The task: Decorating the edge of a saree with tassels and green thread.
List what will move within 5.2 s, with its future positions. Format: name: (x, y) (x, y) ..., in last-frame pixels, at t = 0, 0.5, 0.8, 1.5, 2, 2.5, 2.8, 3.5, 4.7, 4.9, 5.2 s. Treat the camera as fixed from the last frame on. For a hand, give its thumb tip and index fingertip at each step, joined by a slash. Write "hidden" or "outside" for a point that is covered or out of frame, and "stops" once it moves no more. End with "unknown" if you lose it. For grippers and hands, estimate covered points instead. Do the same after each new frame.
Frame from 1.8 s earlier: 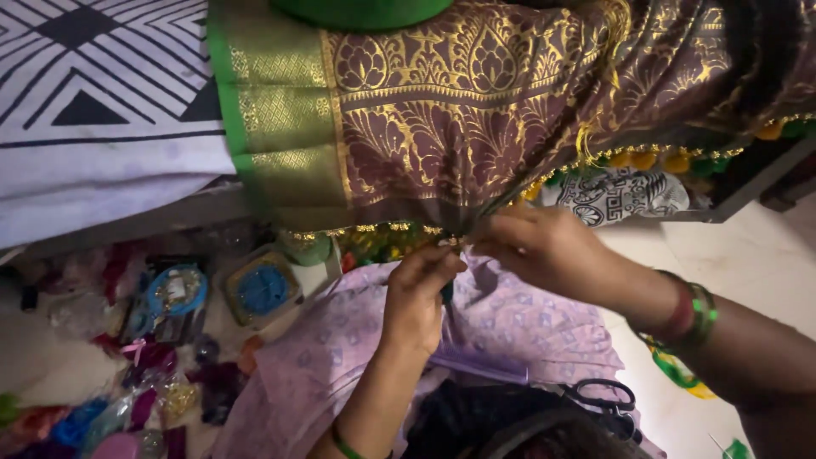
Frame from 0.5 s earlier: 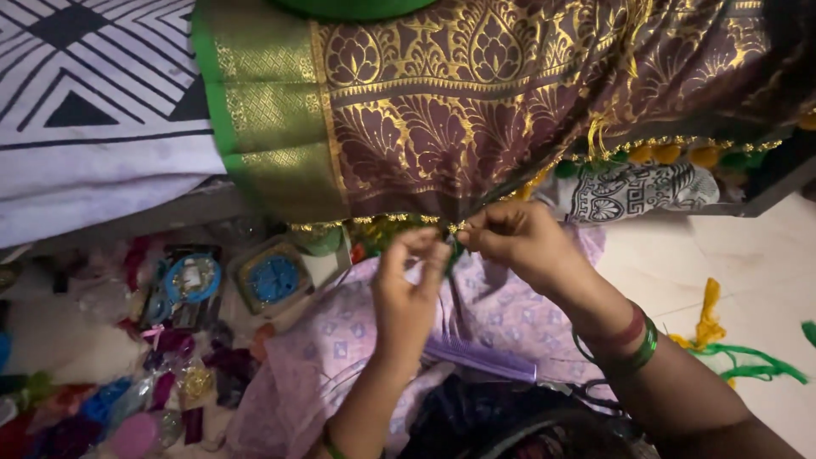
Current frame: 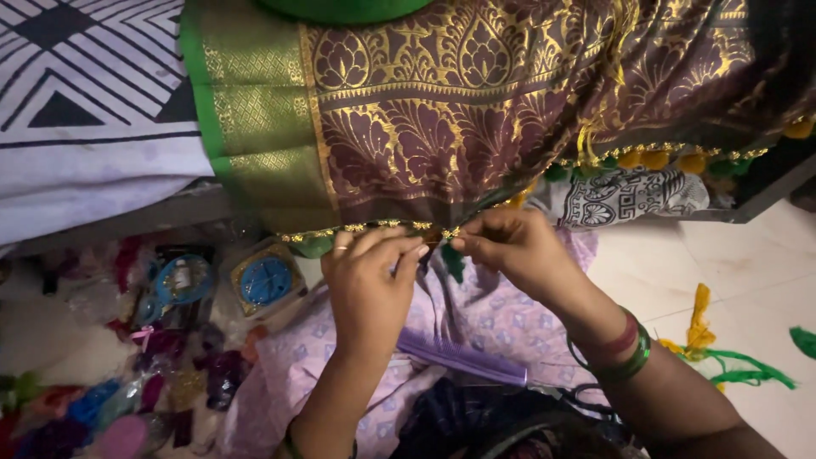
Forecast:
maroon and gold saree with green border: (459, 112) (465, 113) (468, 112) (441, 120) (453, 126) (450, 123) (450, 121) (456, 119) (448, 119) (448, 124) (445, 126)
left hand: (424, 248)/(421, 243) (455, 267)/(449, 259) (457, 266)/(455, 258) (435, 265)/(431, 256) (449, 284)/(453, 276) (436, 265)/(457, 230) (425, 271)/(431, 259) (434, 257)/(430, 254) (432, 263)/(428, 263) (431, 265)/(424, 263) (435, 261)/(431, 258)
right hand: (457, 246)/(456, 250) (469, 250)/(474, 246) (490, 264)/(475, 250) (465, 265)/(447, 245) (473, 238)/(472, 232) (470, 269)/(470, 261) (475, 266)/(470, 255) (486, 271)/(458, 255) (450, 267)/(443, 253) (450, 264)/(439, 230) (444, 265)/(443, 240)

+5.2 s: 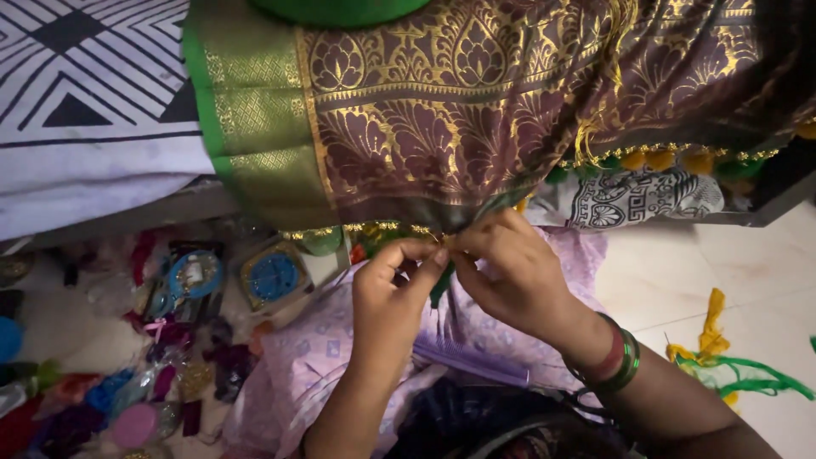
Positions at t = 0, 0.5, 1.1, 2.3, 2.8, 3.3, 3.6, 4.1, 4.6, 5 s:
maroon and gold saree with green border: (456, 117) (456, 117) (464, 117) (476, 103) stops
green thread bundle: (441, 284) hidden hidden (457, 244) (454, 235) (444, 276) (445, 282) (426, 287) (430, 256) (422, 264)
black-handled scissors: (576, 399) (576, 399) (576, 399) hidden (547, 409) (583, 399) (594, 352) (567, 320) (590, 283) (526, 265)
left hand: (445, 255)/(441, 251) (450, 265)/(442, 259) (469, 268)/(461, 263) (450, 270)/(448, 266) (438, 244)/(430, 241) (429, 230)/(425, 228) (423, 230)/(419, 233) (409, 230)/(405, 234) (436, 215)/(443, 214) (426, 228)/(429, 233)
right hand: (454, 258)/(453, 232) (476, 260)/(465, 246) (501, 258)/(497, 239) (509, 333)/(502, 323) (593, 450)/(568, 410) (634, 439)/(602, 410) (608, 377)/(604, 376) (571, 350)/(587, 338) (595, 326)/(618, 304) (543, 304)/(557, 257)

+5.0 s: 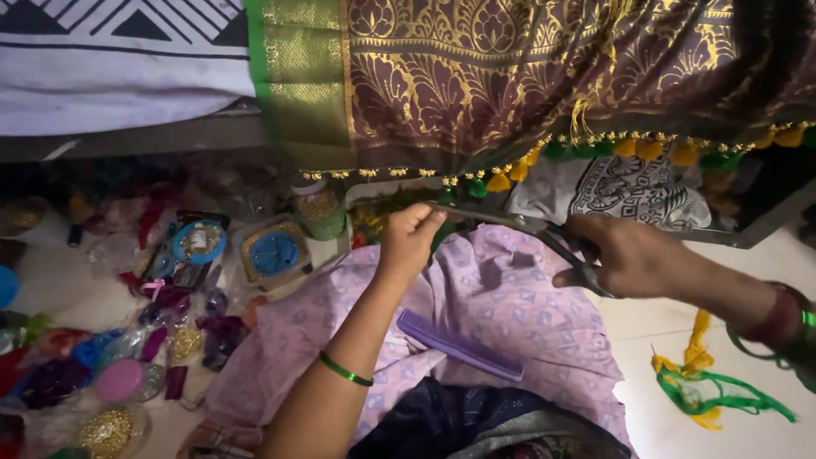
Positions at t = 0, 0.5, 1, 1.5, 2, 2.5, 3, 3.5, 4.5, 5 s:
green thread bundle: (441, 235) (428, 254) (459, 317) (528, 241) (482, 226) hidden hidden hidden (551, 243) (524, 276)
black-handled scissors: (542, 232) (547, 257) (562, 345) stops
left hand: (441, 211)/(443, 217) (430, 224)/(434, 225) (468, 294)/(478, 299) (486, 228)/(500, 236) (419, 225)/(429, 224) (452, 236)/(437, 217) (424, 264)/(417, 249) (407, 260)/(399, 234) (454, 295)/(455, 292) (515, 294)/(514, 290)
right hand: (549, 283)/(564, 244) (565, 293)/(569, 263) (521, 370)/(501, 355) (570, 271)/(559, 259) (554, 223)/(557, 220) (533, 221)/(536, 217) (525, 244)/(532, 227) (521, 237)/(523, 224) (618, 217)/(616, 216) (556, 250)/(558, 251)

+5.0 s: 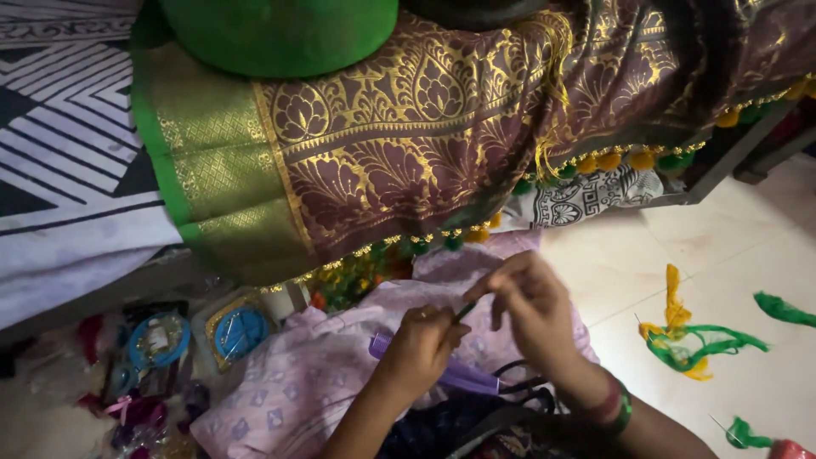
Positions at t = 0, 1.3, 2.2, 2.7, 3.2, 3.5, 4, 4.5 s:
green thread bundle: (464, 311) (504, 274) (458, 288) (433, 284) (429, 287) (430, 282) (426, 277) (414, 288)
left hand: (461, 329)/(461, 322) (381, 235)/(428, 234) (380, 241)/(416, 254) (408, 258)/(410, 253) (408, 259)/(411, 250) (407, 260)/(410, 253) (413, 261)/(415, 253) (402, 248)/(412, 278)
right hand: (489, 283)/(491, 283) (514, 253)/(514, 250) (478, 293)/(467, 281) (443, 283)/(437, 268) (444, 276)/(440, 263) (444, 276)/(438, 265) (439, 259)/(434, 246) (443, 237)/(445, 226)

